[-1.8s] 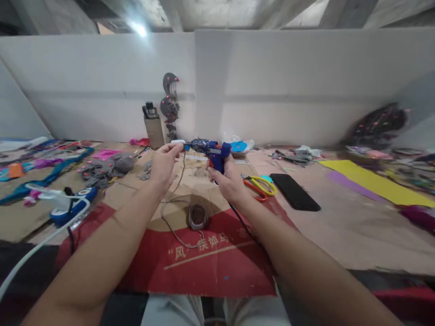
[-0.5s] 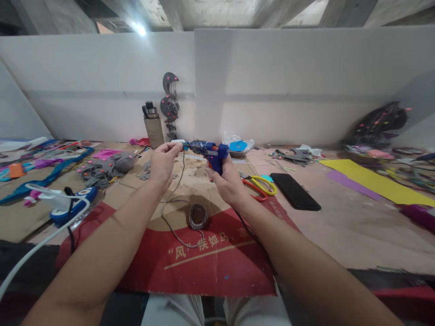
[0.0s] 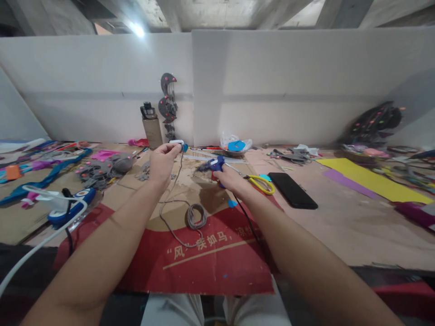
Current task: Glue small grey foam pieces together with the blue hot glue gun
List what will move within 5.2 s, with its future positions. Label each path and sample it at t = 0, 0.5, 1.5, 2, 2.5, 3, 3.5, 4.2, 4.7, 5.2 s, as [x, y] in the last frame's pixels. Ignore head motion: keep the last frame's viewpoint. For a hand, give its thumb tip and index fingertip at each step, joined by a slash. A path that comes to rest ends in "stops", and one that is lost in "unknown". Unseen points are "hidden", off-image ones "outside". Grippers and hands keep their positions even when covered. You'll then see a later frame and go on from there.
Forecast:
blue hot glue gun: [212, 165] hidden hidden hidden hidden [216, 180] [216, 178] [215, 176] [223, 150] [215, 156]
small blue foam piece: [185, 148] [198, 155] [202, 160] [204, 162] [206, 164] [208, 161] [198, 158] [186, 149] [188, 150] [189, 153]
left hand: [181, 146]/[181, 147] [194, 154]/[195, 155] [202, 157]/[200, 158] [204, 157]/[203, 160] [207, 161]/[208, 160] [208, 159]/[207, 160] [195, 159]/[195, 160] [184, 147]/[182, 149] [187, 149]/[184, 152] [188, 152]/[187, 155]
right hand: [212, 172]/[216, 174] [200, 163]/[207, 158] [205, 157]/[209, 164] [207, 159]/[206, 161] [208, 160]/[207, 163] [211, 159]/[209, 162] [208, 161]/[206, 166] [215, 181]/[223, 182] [220, 168]/[217, 157] [214, 173]/[211, 167]

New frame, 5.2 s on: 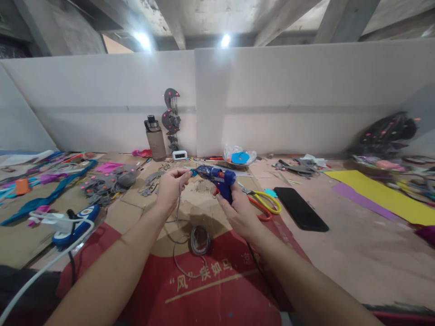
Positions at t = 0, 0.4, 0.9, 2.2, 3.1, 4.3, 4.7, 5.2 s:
small blue foam piece: [194, 172] [193, 173] [194, 172] [193, 172] [192, 171] [201, 180] stops
left hand: [193, 172]/[191, 173] [194, 172]/[192, 174] [193, 172]/[191, 174] [192, 171]/[190, 172] [191, 170]/[188, 172] [201, 179]/[199, 176] [204, 180]/[204, 179] [204, 181]/[202, 182]

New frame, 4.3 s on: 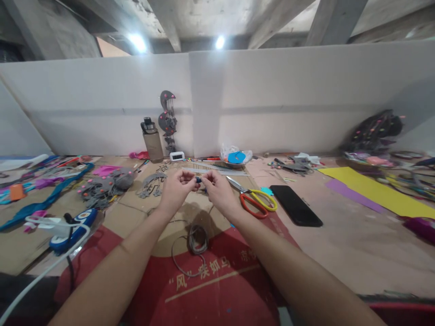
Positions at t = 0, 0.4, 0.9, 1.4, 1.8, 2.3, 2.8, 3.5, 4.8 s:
left hand: [198, 179]/[196, 176] [201, 179]/[201, 179] [201, 181]/[199, 182] [199, 181]/[197, 182] [197, 179]/[195, 180] [198, 179]/[196, 180] [199, 179]/[197, 180] [202, 177]/[204, 179] [204, 180]/[204, 185]

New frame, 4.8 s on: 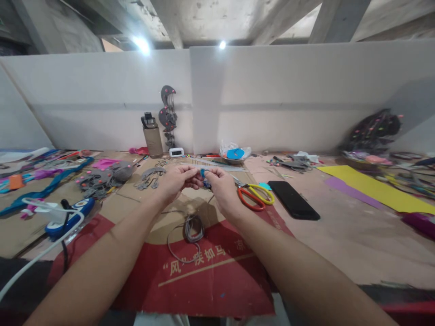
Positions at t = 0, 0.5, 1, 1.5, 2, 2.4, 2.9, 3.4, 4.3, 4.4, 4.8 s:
left hand: [200, 170]/[201, 175] [200, 171]/[199, 176] [199, 170]/[200, 170] [199, 174]/[198, 177] [203, 171]/[203, 173] [201, 173]/[199, 176] [186, 168]/[182, 171] [188, 163]/[186, 175] [204, 171]/[204, 172] [204, 172]/[204, 172] [202, 172]/[201, 175]

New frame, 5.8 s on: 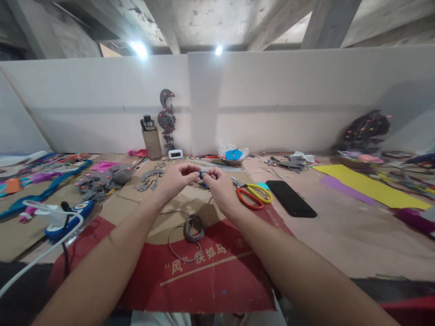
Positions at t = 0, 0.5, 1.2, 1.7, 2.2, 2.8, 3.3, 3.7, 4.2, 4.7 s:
blue hot glue gun: [205, 183] [205, 183] [205, 183] [205, 183] [205, 183] [217, 187] [218, 160] [214, 161] [211, 163] [211, 164]
small blue foam piece: [201, 175] [201, 176] [199, 175] [192, 171] [161, 156] [176, 155] [182, 161] [186, 163] stops
left hand: [201, 174]/[203, 172] [200, 175]/[200, 177] [200, 170]/[201, 175] [192, 169]/[191, 171] [159, 155]/[160, 157] [175, 154]/[174, 156] [182, 160]/[180, 164] [186, 162]/[184, 165] stops
right hand: [202, 173]/[204, 175] [200, 175]/[201, 177] [203, 174]/[204, 180] [200, 178]/[199, 179] [209, 163]/[205, 169] [219, 192]/[224, 193] [215, 175]/[217, 163] [211, 175]/[212, 162] stops

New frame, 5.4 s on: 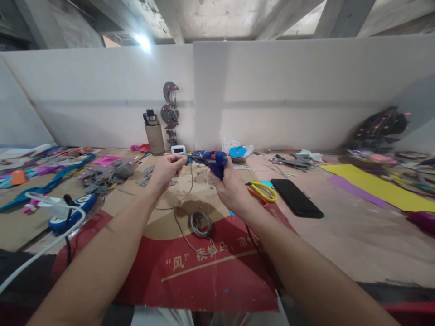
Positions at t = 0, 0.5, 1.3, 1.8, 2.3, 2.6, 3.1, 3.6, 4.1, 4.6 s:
blue hot glue gun: [213, 160] [214, 160] [214, 160] [213, 161] [214, 175] hidden hidden hidden hidden hidden
small blue foam piece: [189, 159] [189, 159] [188, 158] [189, 159] [187, 159] [192, 160] [196, 168] [198, 171] [200, 174] [200, 176]
left hand: [189, 158]/[188, 161] [189, 158]/[188, 163] [188, 157]/[187, 160] [189, 158]/[188, 161] [187, 157]/[185, 161] [190, 159]/[190, 161] [196, 168]/[195, 169] [197, 171]/[196, 173] [199, 173]/[201, 175] [200, 177]/[201, 179]
right hand: [212, 173]/[214, 158] [213, 172]/[214, 158] [213, 173]/[215, 158] [211, 173]/[213, 159] [213, 182]/[219, 182] [201, 166]/[207, 161] [203, 165]/[200, 166] [201, 167]/[197, 167] [203, 170]/[202, 172] [202, 174]/[201, 175]

